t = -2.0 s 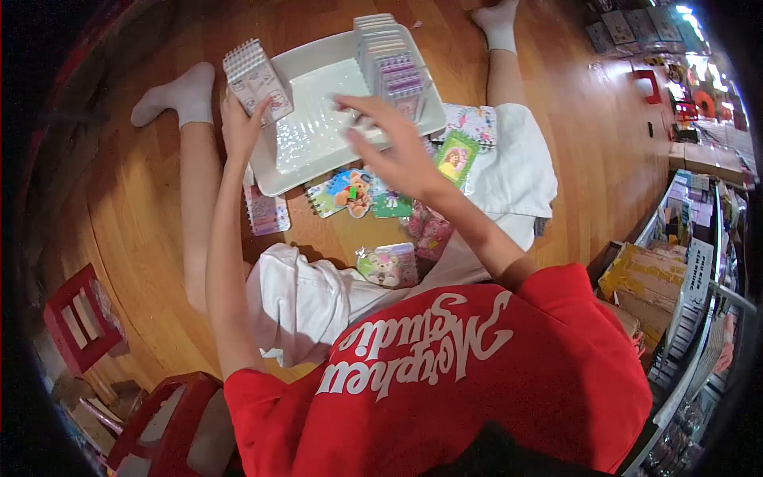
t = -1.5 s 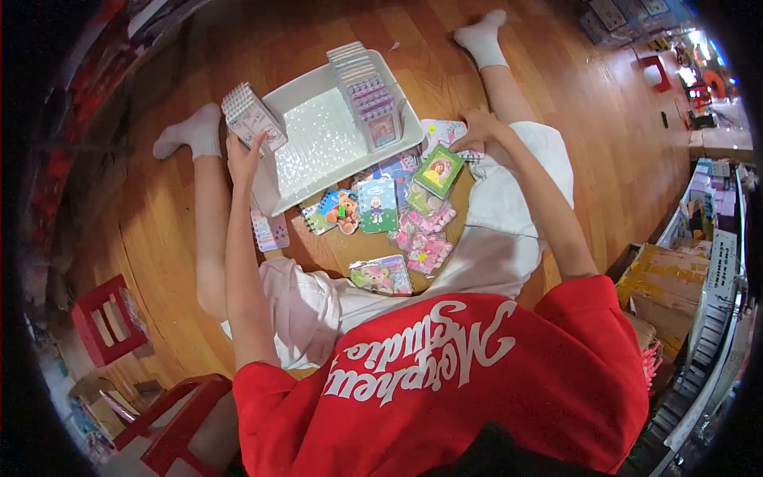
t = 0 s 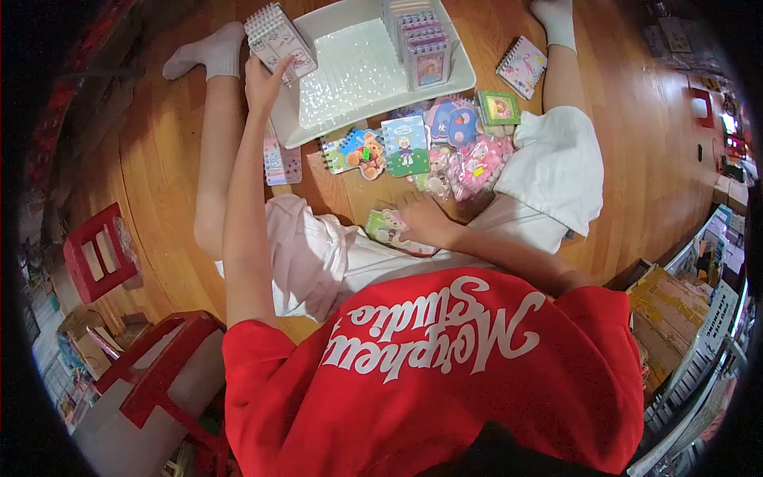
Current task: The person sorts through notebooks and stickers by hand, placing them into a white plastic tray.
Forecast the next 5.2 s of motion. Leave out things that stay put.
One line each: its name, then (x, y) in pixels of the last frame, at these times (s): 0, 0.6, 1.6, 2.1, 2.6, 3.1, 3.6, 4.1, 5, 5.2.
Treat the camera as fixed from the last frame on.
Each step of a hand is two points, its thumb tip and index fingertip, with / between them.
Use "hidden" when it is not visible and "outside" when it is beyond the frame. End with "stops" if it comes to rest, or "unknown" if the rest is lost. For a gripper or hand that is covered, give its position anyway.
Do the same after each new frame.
white flamingo spiral notebook: (521, 67) (521, 67) (521, 67) (521, 67) (520, 66) (522, 64) outside (313, 13) (318, 16) (319, 19)
blue cartoon notepad in clear packet: hidden hidden (427, 140) (416, 141) (409, 158) stops
green bunny-shaped notebook: (397, 230) (505, 108) (512, 110) stops
left hand: (290, 59)/(272, 51) (290, 57)/(269, 51) (291, 58)/(266, 47) (291, 58)/(269, 51) (290, 58)/(271, 52) (291, 59)/(262, 48) (292, 58)/(254, 44) (293, 58)/(249, 45) (293, 59)/(253, 44) (292, 59)/(256, 44)
right hand: (404, 238)/(392, 203) (461, 129)/(473, 104) (441, 145)/(443, 112) (449, 146)/(441, 124) (519, 62)/(535, 35) (528, 50)/(534, 38) outside (300, 2)/outside (314, 7)/outside (306, 13)/outside

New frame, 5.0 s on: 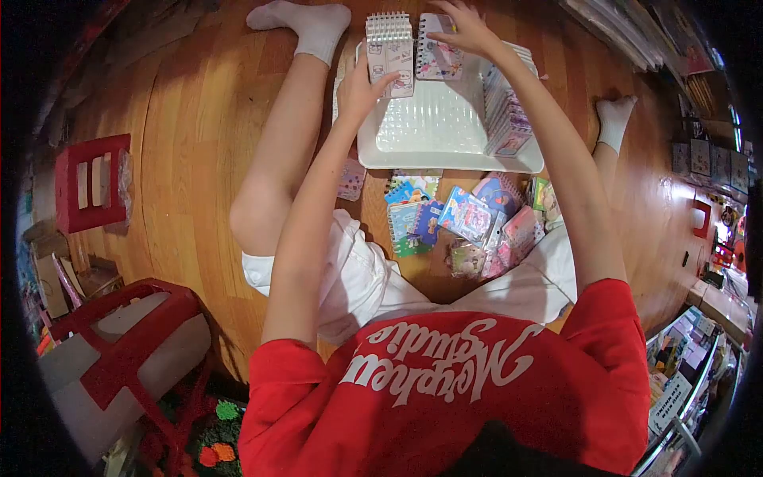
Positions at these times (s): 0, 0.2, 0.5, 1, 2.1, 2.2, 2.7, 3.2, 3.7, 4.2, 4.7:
pink pastel patterned spiral notebook: (352, 180) (352, 180) (352, 180) (352, 180) (352, 180) (352, 180) (352, 180) (352, 180) (352, 180) (379, 172) (410, 164)
dark blue teddy bear notebook: (428, 222) (428, 222) (428, 222) (428, 222) (428, 222) (428, 222) (430, 231) (448, 240) (477, 226) stops
left hand: (399, 77)/(365, 41) (397, 77)/(368, 42) (399, 78)/(369, 44) (398, 79)/(367, 42) (400, 76)/(372, 47) (400, 77)/(374, 47) (401, 76)/(381, 52) (399, 77)/(378, 55) (400, 77)/(380, 57) (400, 77)/(378, 52) (398, 77)/(374, 51)
right hand: (437, 36)/(432, 3) (429, 38)/(423, 2) (439, 48)/(445, 14) (440, 45)/(444, 11) (411, 60)/(413, 37) (423, 67)/(424, 45) (429, 253)/(416, 227) (467, 237)/(468, 229) (477, 207)/(487, 184) (338, 173)/(341, 149) (420, 147)/(413, 132)

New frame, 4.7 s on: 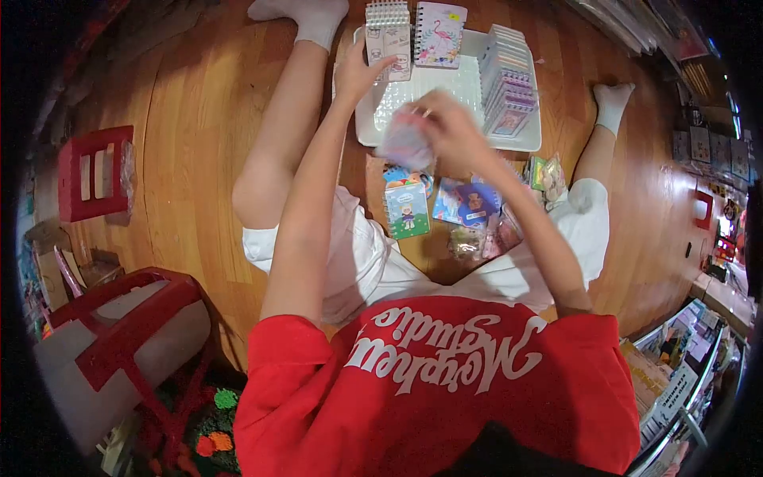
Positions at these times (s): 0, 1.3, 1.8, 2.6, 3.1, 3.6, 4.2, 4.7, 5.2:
pink pastel patterned spiral notebook: (407, 138) (435, 52) (437, 54) stops
left hand: (395, 60)/(371, 37) (397, 58)/(374, 33) (397, 59)/(373, 31) (399, 59)/(376, 35) (397, 59)/(376, 37) (397, 61)/(366, 26) (380, 39)/(348, 22) (418, 160)/(411, 137) (424, 186)/(420, 168)
right hand: (416, 122)/(409, 107) (451, 63)/(439, 28) (430, 63)/(471, 30) (427, 57)/(460, 35) (439, 73)/(462, 48) (511, 208)/(503, 195) (534, 212)/(528, 200) (557, 208)/(554, 195) (515, 227)/(518, 201)

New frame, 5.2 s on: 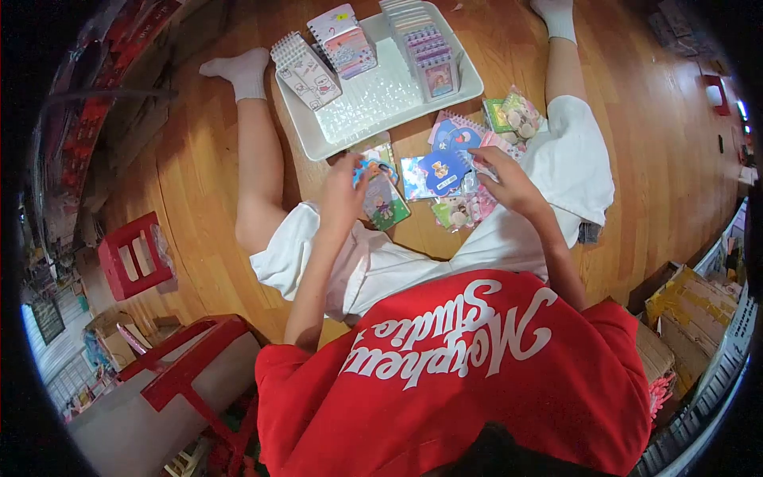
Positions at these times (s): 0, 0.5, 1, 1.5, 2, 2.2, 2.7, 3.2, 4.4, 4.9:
blue and green sheep notebook: (384, 203) (383, 202) (366, 165) (350, 60) stops
blue cartoon notepad in clear packet: (417, 178) (417, 178) (417, 178) (417, 178) (417, 178) (417, 178) (417, 178) (417, 178) (417, 178) (433, 176)
dark blue teddy bear notebook: (442, 171) (442, 174) (453, 183) (453, 183) (453, 183) (453, 183) (453, 183) (451, 180) (448, 209) (456, 207)
blue notebook with orange bear shape: (368, 173) (368, 173) (368, 173) (368, 173) (368, 173) (368, 173) (368, 173) (375, 176) (399, 224) (399, 224)
light green cartoon spiral notebook: (379, 156) (379, 156) (379, 156) (379, 156) (379, 156) (379, 156) (379, 156) (379, 156) (365, 173) (356, 176)
left hand: (371, 175)/(361, 161) (376, 209)/(363, 185) (353, 162)/(347, 148) (363, 90)/(354, 73) (376, 99)/(359, 79) (375, 100)/(358, 80) (372, 99)/(360, 83) (375, 181)/(363, 162) (359, 182)/(333, 164) (427, 205)/(420, 152)
right hand: (481, 178)/(471, 151) (448, 193)/(431, 155) (389, 167)/(386, 150) (363, 60)/(367, 51) (367, 56)/(374, 46) (362, 61)/(369, 43) (389, 97)/(379, 78) (460, 174)/(454, 144) (447, 210)/(439, 187) (467, 145)/(470, 124)

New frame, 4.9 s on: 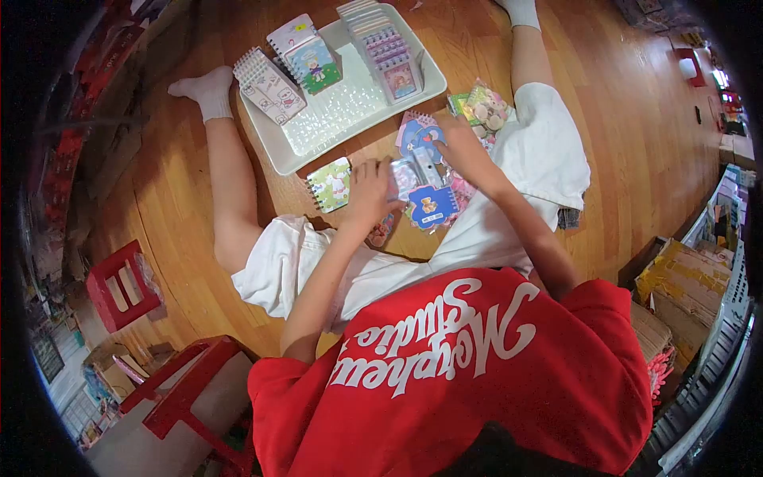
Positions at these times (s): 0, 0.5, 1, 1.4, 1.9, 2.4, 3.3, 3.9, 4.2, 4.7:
pink notebook with round blue character: (421, 136) (392, 175) (330, 100) (322, 68) (322, 68) (319, 71) (314, 60) stops
pink pastel patterned spiral notebook: (464, 150) (464, 150) (464, 150) (464, 150) (464, 150) (464, 150) (464, 150) (432, 147) (392, 148) (350, 175)
blue cartoon notepad in clear packet: (404, 178) (385, 189) (365, 201) stops
clear packet of pink character pieces: hidden hidden hidden hidden hidden hidden (461, 183) (461, 183) (443, 183) (420, 212)
left hand: (400, 207)/(388, 156) (388, 189)/(371, 152) (317, 114)/(310, 110) (332, 100)/(311, 94) (329, 102)/(312, 97) (328, 103)/(312, 100) (435, 153)/(425, 137) (420, 155)/(408, 140) (370, 152)/(367, 139) (331, 170)/(332, 160)
right hand: (434, 143)/(436, 122) (399, 180)/(392, 157) (340, 98)/(346, 101) (332, 62)/(340, 52) (323, 68)/(336, 51) (325, 72)/(337, 42) (493, 150)/(490, 139) (508, 181)/(516, 162) (451, 186)/(462, 162) (392, 178)/(390, 163)

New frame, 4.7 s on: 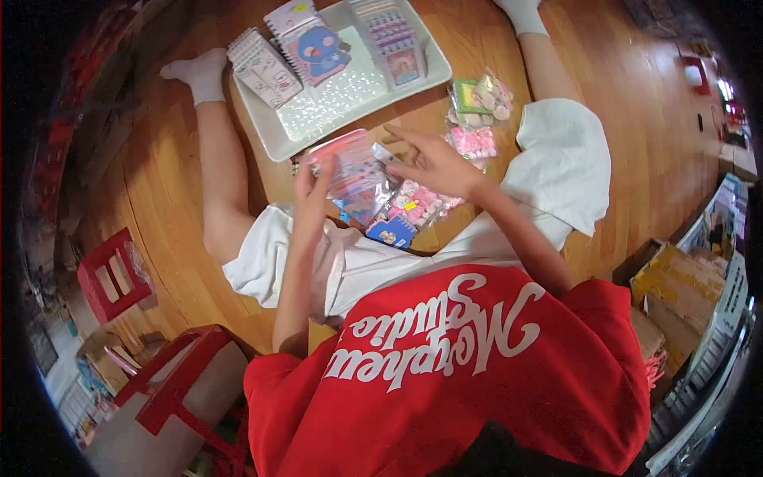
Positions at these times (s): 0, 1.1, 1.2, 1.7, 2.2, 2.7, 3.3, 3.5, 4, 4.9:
pink pastel patterned spiral notebook: (348, 165) (320, 61) (321, 61) (325, 63) (325, 63) (325, 63) (325, 63) (325, 63) hidden hidden
green princess spiral notepad: (470, 97) (470, 97) (470, 97) (470, 97) (483, 79) (438, 161) (378, 161) (339, 105) (327, 69) (329, 68)
green bunny-shaped notebook: (494, 97) (494, 97) (494, 97) (494, 96) (498, 80) (496, 95) stops
left hand: (328, 158)/(329, 148) (337, 98)/(328, 82) (339, 98)/(330, 84) (359, 107)/(357, 91) (418, 156)/(423, 136) (423, 163)/(419, 149) (362, 186)/(361, 172) (338, 134)/(329, 125) (331, 98)/(319, 102) (326, 100)/(319, 100)
right hand: (392, 169)/(391, 153) (334, 61)/(344, 37) (335, 70)/(344, 43) (491, 116)/(504, 84) (487, 86)/(508, 58) (447, 179)/(461, 127) (417, 153)/(412, 144) (360, 78)/(354, 69) (332, 44)/(333, 37) (406, 114)/(393, 100)

